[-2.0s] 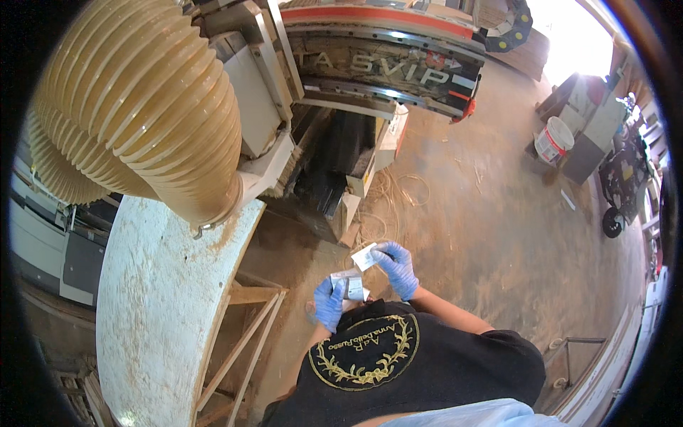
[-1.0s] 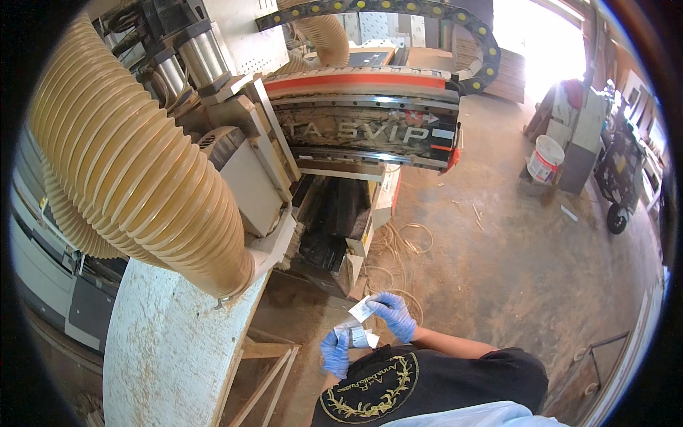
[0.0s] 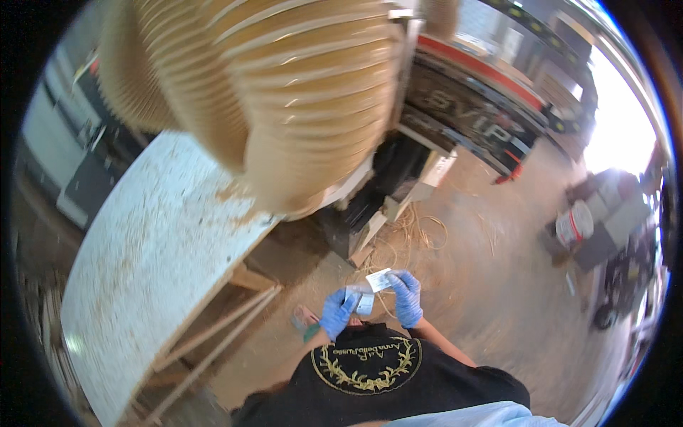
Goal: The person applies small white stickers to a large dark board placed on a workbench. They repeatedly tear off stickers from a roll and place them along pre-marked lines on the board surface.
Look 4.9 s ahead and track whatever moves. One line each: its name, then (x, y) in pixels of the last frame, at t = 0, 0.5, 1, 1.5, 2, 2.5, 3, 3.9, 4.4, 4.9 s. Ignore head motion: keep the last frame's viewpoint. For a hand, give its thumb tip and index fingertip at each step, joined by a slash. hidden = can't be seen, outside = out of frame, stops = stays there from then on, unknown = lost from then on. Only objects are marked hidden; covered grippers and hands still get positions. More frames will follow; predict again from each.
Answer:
long white strip of stickers: (362, 301) (339, 299) (258, 264) (201, 218) (198, 192) (204, 192) (208, 189) (210, 193) (208, 188) (213, 186)
small white sticker: (379, 280) (349, 278) (270, 241) (248, 187) (242, 123) (259, 107) (256, 118) stops
left hand: (358, 296)/(359, 295) (335, 296)/(339, 294) (254, 258)/(259, 255) (188, 207)/(190, 205) (182, 188)/(182, 189) (191, 192)/(193, 195) (197, 189)/(198, 192) (201, 191)/(200, 194) (203, 188)/(200, 190) (208, 181)/(206, 183)
right hand: (391, 277)/(388, 276) (364, 272)/(361, 272) (289, 236)/(286, 239) (262, 184)/(261, 186) (249, 119)/(249, 120) (263, 106)/(263, 107) (259, 118)/(262, 118) (262, 124)/(264, 116) (248, 136)/(251, 131) (213, 173)/(208, 174)

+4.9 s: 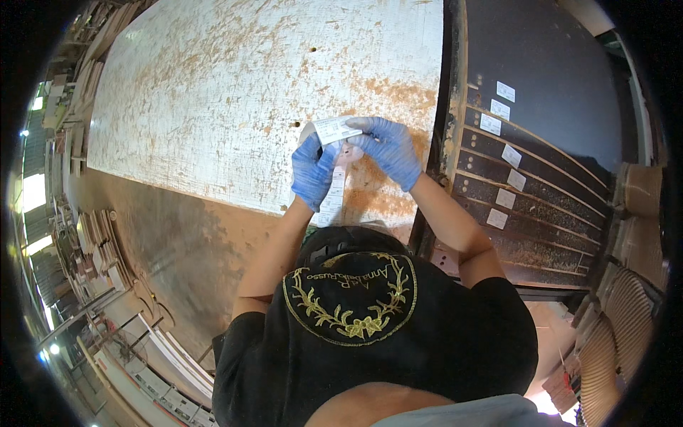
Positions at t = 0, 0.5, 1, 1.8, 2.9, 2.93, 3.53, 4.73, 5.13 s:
long white strip of stickers: (335, 160) (341, 152) (330, 154) (325, 157) (320, 159) (319, 159) (301, 178) (278, 258) (276, 257)
small white sticker: (337, 129) (433, 83) (466, 30) (489, 63) (487, 66) (487, 66) (487, 66) hidden hidden
left hand: (336, 144)/(335, 130) (336, 145)/(339, 139) (319, 146)/(322, 144) (312, 153)/(315, 149) (307, 157)/(310, 152) (306, 157)/(309, 153) (286, 168)/(291, 160) (272, 260)/(283, 247) (262, 204)/(271, 177)
right hand: (353, 141)/(349, 126) (431, 77)/(428, 79) (473, 42)/(475, 38) (490, 72)/(491, 67) (483, 73)/(499, 70) (473, 73)/(492, 66) (434, 81)/(458, 74) (278, 277)/(286, 265) (276, 311)/(284, 299)

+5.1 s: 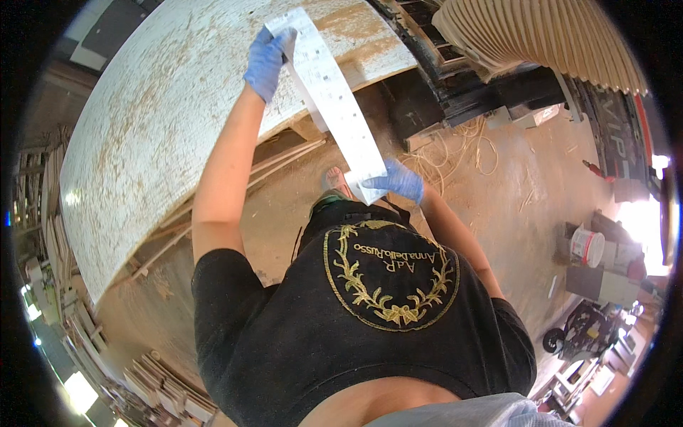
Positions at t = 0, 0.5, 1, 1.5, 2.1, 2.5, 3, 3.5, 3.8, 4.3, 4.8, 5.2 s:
long white strip of stickers: (327, 91) (335, 151) (276, 144) (244, 173) (230, 158) (226, 166) (226, 175) (225, 177) (211, 183) (210, 172) (211, 160) (198, 171)
left hand: (291, 33)/(286, 23) (224, 40)/(219, 30) (148, 78)/(150, 65) (107, 92)/(105, 83) (105, 88)/(107, 83) (103, 95)/(106, 90) (113, 97)/(113, 85) (111, 102)/(109, 90) (96, 118)/(96, 106) (117, 110)/(115, 98) (121, 114)/(118, 102) (138, 125)/(136, 102)
right hand: (366, 185)/(363, 178) (400, 234)/(398, 230) (383, 249)/(381, 244) (366, 250)/(369, 246) (370, 249)/(367, 241) (361, 255)/(358, 244) (351, 261)/(348, 250) (350, 262)/(347, 250) (353, 261)/(349, 250) (354, 264)/(350, 256) (361, 263)/(359, 255) (358, 252)/(357, 237)

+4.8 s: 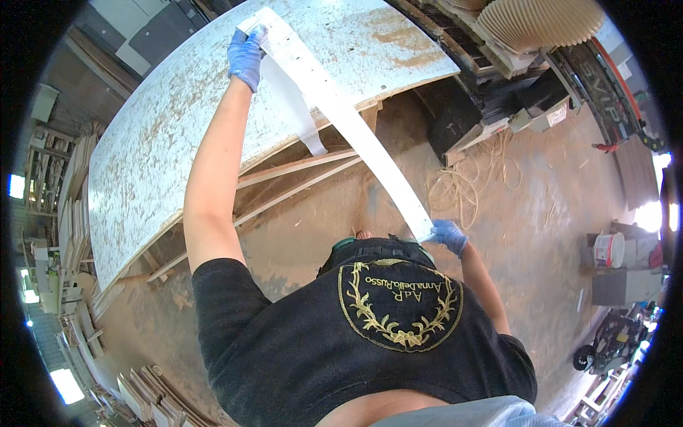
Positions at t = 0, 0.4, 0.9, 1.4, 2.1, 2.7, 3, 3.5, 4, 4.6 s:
long white strip of stickers: (326, 94) (336, 77) (408, 81) (463, 84) (457, 60) (397, 22) (358, 24) (372, 25) stops
small white sticker: hidden hidden hidden hidden hidden (401, 32) (392, 7) outside outside outside
left hand: (264, 28)/(261, 22) (311, 22)/(308, 11) (410, 40)/(408, 32) (461, 48)/(459, 42) (450, 35)/(448, 29) (384, 6)/outside (335, 0)/outside (360, 17)/(348, 19) (365, 23)/(352, 24) (366, 21)/(353, 25)
right hand: (429, 232)/(425, 227) (429, 215)/(426, 205) (435, 114)/(438, 86) (480, 94)/(484, 75) (463, 63)/(463, 53) (409, 32)/(409, 30) (404, 6)/(405, 5) outside outside outside

